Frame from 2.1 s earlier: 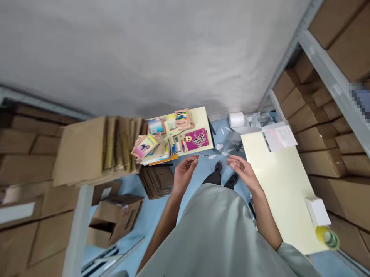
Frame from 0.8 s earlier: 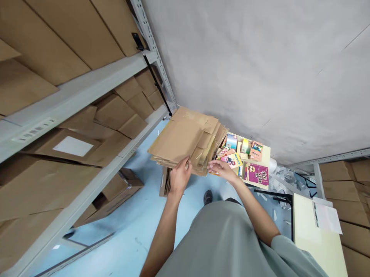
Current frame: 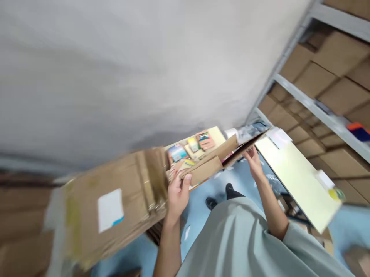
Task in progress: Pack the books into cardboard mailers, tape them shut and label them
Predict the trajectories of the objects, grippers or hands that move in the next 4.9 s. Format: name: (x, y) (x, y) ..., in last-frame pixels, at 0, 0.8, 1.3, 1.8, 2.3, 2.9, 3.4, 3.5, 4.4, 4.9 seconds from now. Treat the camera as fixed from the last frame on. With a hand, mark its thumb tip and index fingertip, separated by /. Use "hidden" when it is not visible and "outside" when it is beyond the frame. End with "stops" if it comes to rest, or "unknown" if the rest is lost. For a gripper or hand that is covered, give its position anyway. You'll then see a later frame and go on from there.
brown cardboard mailer box: (219, 158) (298, 159) (306, 162) (305, 162) (303, 164) (307, 164) (302, 164) stops
left hand: (190, 173)/(191, 173) (301, 143)/(290, 143) (308, 143)/(301, 141) unknown
right hand: (243, 151)/(247, 141) (335, 175)/(333, 174) (332, 180)/(330, 184) (325, 172)/(323, 178) (333, 174)/(329, 176) (336, 175)/(332, 177) (321, 174)/(324, 171) (318, 175)/(320, 171) (328, 171)/(324, 171) (330, 171)/(324, 172)

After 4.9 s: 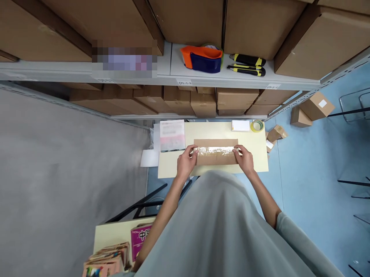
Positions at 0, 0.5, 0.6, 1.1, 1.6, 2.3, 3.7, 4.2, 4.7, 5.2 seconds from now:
orange and blue tape dispenser: (202, 58) (202, 58) (202, 58) (202, 58) (202, 58) (203, 59) (220, 153) (220, 153) (220, 154) (218, 157)
left hand: (197, 150)/(197, 147) (198, 147)/(198, 143) (199, 149)/(200, 144) (202, 153)/(200, 147) (202, 157)/(202, 148) (199, 158)/(202, 148) (201, 156)/(202, 147) (207, 150)/(210, 151) (208, 154)/(210, 154) (205, 157)/(206, 157)
right hand: (234, 149)/(233, 148) (233, 146)/(229, 143) (232, 147)/(229, 145) (233, 149)/(230, 146) (224, 136)/(224, 130) (198, 63)/(210, 51) (220, 159)/(228, 158) (221, 161)/(229, 157) (221, 162)/(228, 158) (217, 164)/(226, 160)

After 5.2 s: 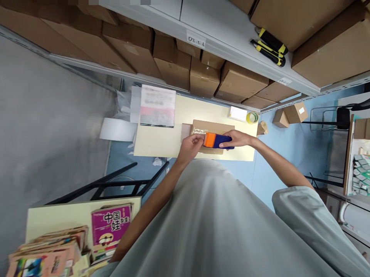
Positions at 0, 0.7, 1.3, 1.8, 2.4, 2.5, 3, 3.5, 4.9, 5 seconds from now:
brown cardboard mailer box: (209, 136) (209, 136) (209, 136) (209, 136) (212, 137) (212, 137) (216, 138) (221, 138) stops
orange and blue tape dispenser: (219, 142) (217, 138) (212, 135) (213, 134) (220, 135) (220, 136) (236, 140) hidden (247, 137) (247, 137)
left hand: (203, 139)/(204, 139) (191, 134)/(192, 137) (185, 132)/(185, 135) (193, 131)/(191, 134) (213, 149)/(202, 125) (217, 151)/(208, 124) (216, 146)/(211, 125) stops
right hand: (218, 148)/(225, 146) (212, 145)/(224, 146) (205, 140)/(222, 144) (206, 139)/(221, 140) (213, 141)/(226, 140) (213, 141)/(226, 140) (230, 145)/(239, 145) unknown

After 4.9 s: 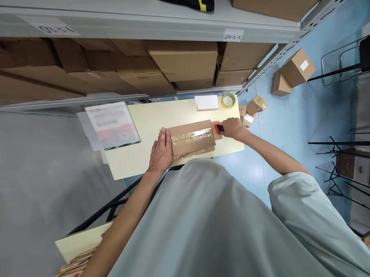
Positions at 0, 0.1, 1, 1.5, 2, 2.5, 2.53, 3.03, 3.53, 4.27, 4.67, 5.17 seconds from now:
brown cardboard mailer box: (190, 138) (189, 142) (173, 148) (173, 148) (173, 148) (173, 148) (173, 148) (173, 148) (173, 148) (174, 146) (173, 145) (175, 147)
orange and blue tape dispenser: (223, 129) (224, 128) outside outside stops
left hand: (188, 154)/(168, 131) (187, 152)/(168, 131) (145, 153)/(150, 154) (144, 154)/(150, 153) (157, 147)/(159, 147) (147, 148)/(150, 147) (145, 148)/(150, 147) (146, 150)/(150, 149) (143, 147)/(141, 149) (161, 145)/(159, 135) (175, 142)/(150, 130) (174, 153)/(168, 136)
right hand: (222, 133)/(225, 130) (224, 131)/(227, 129) outside (127, 57)/(141, 44) (207, 137)/(210, 133) (203, 139)/(207, 135) (203, 139)/(207, 135) (202, 139)/(207, 136) (202, 139)/(207, 136) (194, 140)/(207, 130) (177, 142)/(197, 126) (191, 148)/(189, 134)

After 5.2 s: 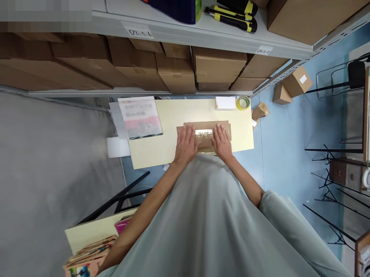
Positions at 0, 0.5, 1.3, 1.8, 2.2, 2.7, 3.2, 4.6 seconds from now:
brown cardboard mailer box: (205, 135) (205, 135) (205, 135) (205, 135) (205, 135) (203, 136) (201, 129) (198, 125)
left hand: (202, 142)/(196, 127) (200, 150)/(200, 135) (203, 148)/(201, 133) (199, 149)/(197, 134) (193, 150)/(194, 136) (194, 132)/(180, 129) (179, 137)/(178, 132) (175, 134)/(175, 132)
right hand: (214, 139)/(213, 127) (214, 146)/(214, 134) (210, 143)/(207, 132) (214, 143)/(212, 132) (220, 143)/(217, 133) unknown

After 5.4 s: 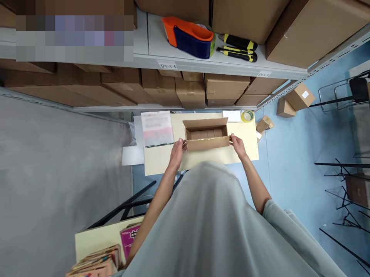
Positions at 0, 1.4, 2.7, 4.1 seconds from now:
brown cardboard mailer box: (206, 135) (204, 139) (201, 143) (205, 144)
white and pink book: (157, 129) (157, 129) (157, 129) (145, 129)
left hand: (182, 139)/(185, 140) (189, 157)/(185, 142) (184, 158)/(180, 142) (125, 135)/(126, 135)
right hand: (231, 133)/(226, 139) (222, 152)/(223, 139) (201, 142)/(205, 125) (153, 134)/(157, 131)

